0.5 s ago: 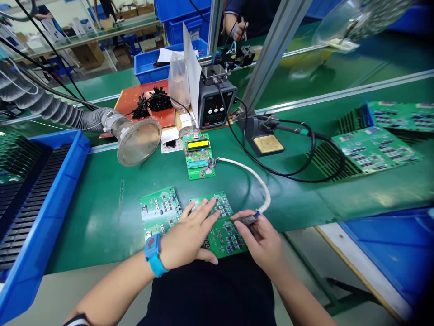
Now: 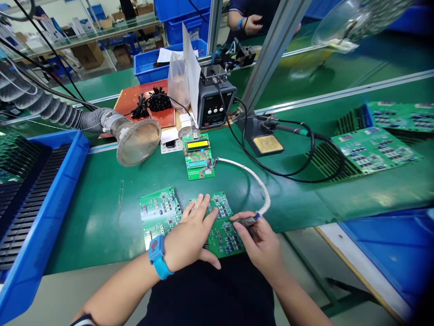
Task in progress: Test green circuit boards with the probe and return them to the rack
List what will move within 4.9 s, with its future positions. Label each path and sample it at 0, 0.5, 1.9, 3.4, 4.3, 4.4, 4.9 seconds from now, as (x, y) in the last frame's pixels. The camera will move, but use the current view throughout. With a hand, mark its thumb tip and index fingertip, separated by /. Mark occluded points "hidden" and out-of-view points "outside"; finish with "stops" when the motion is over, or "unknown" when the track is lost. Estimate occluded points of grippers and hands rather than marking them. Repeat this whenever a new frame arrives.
test probe with white cable: (249, 221) (249, 221) (252, 203) (230, 190) stops
green circuit board: (217, 225) (217, 225) (196, 221) (161, 220) stops
left hand: (220, 272)/(219, 211) (225, 275)/(217, 210) (192, 263)/(196, 205) (219, 259)/(230, 245) (218, 263)/(211, 241) stops
right hand: (236, 223)/(236, 218) (237, 222)/(236, 218) (239, 204)/(243, 198) (221, 194)/(222, 188) stops

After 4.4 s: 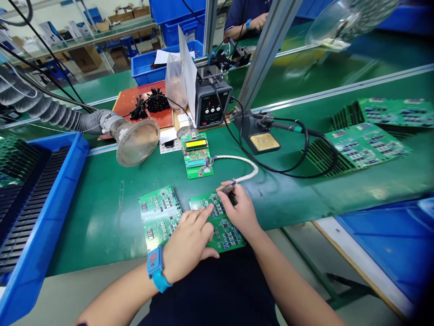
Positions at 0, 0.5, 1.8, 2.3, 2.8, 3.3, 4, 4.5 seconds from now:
test probe with white cable: (229, 188) (228, 188) (229, 188) (229, 188) (230, 188) (246, 202) (242, 216) (242, 217)
right hand: (220, 192)/(221, 186) (221, 192)/(221, 186) (221, 191)/(221, 188) (221, 191)/(221, 187) (221, 191)/(221, 188) (233, 203)/(233, 196) (232, 218)/(231, 217) (233, 219)/(231, 217)

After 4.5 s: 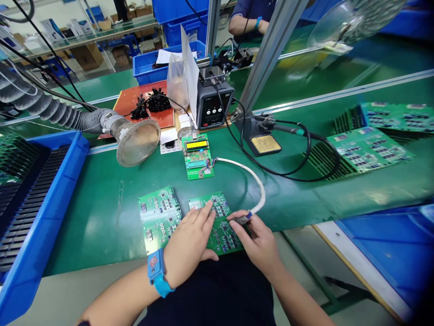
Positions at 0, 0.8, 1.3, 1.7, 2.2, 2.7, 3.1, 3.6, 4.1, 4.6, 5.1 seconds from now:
test probe with white cable: (242, 219) (242, 220) (242, 220) (243, 220) (247, 193) (234, 190) (230, 190) stops
green circuit board: (216, 224) (216, 224) (216, 224) (216, 224) (191, 218) (161, 219) stops
left hand: (214, 261)/(216, 215) (217, 275)/(208, 215) (218, 270)/(211, 211) (217, 270)/(211, 212) (187, 258)/(187, 201) (217, 270)/(210, 212) (220, 269)/(216, 209) (220, 268)/(217, 212) (221, 268)/(215, 209) (222, 256)/(224, 242) (221, 255)/(220, 244)
right hand: (233, 221)/(231, 219) (233, 221)/(231, 219) (233, 221)/(231, 219) (233, 221)/(231, 219) (236, 196)/(238, 189) (224, 192)/(225, 185) (223, 193)/(222, 186) stops

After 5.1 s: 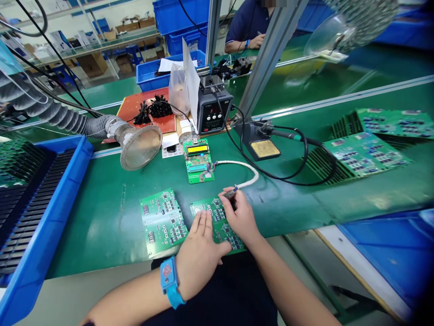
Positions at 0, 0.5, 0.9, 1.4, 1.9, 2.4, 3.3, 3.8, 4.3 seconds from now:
test probe with white cable: (230, 193) (230, 194) (250, 209) (246, 219) (245, 222) (245, 221) (245, 222) (245, 221) (259, 213)
left hand: (222, 260)/(221, 248) (222, 259)/(217, 246) (222, 261)/(217, 246) (221, 261)/(217, 245) (221, 261)/(218, 245) (219, 262)/(219, 247) (227, 269)/(211, 208) unknown
right hand: (223, 197)/(223, 192) (222, 197)/(223, 194) (236, 210)/(236, 203) (235, 222)/(235, 218) (234, 222)/(233, 221) (236, 223)/(233, 221) (234, 223)/(233, 220) (235, 223)/(233, 221) (246, 211)/(247, 207)

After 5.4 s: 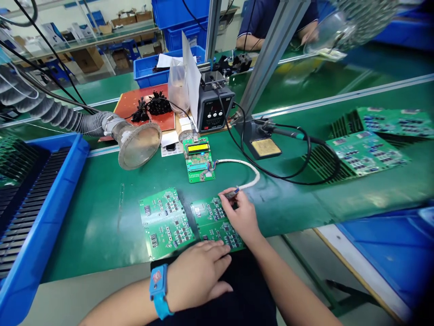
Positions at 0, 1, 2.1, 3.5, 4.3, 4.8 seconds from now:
left hand: (235, 292)/(234, 259) (231, 282)/(232, 267) stops

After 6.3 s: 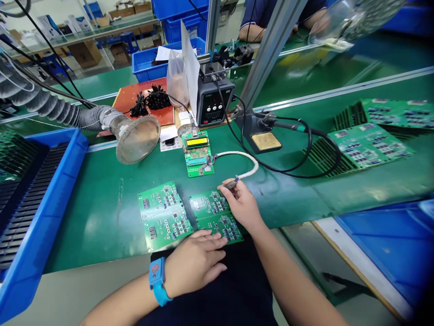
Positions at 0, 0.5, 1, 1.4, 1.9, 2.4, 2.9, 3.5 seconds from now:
green circuit board: (165, 216) (165, 216) (165, 216) (165, 216) (164, 213) (139, 193) stops
stack of green circuit boards: (165, 216) (165, 216) (165, 216) (165, 216) (164, 214) (141, 194) stops
left hand: (228, 270)/(229, 259) (228, 268)/(229, 258) (227, 267)/(228, 258) (217, 274)/(226, 264) (170, 235)/(177, 219) (144, 214)/(150, 201) (221, 237)/(216, 209) (222, 238)/(215, 209)

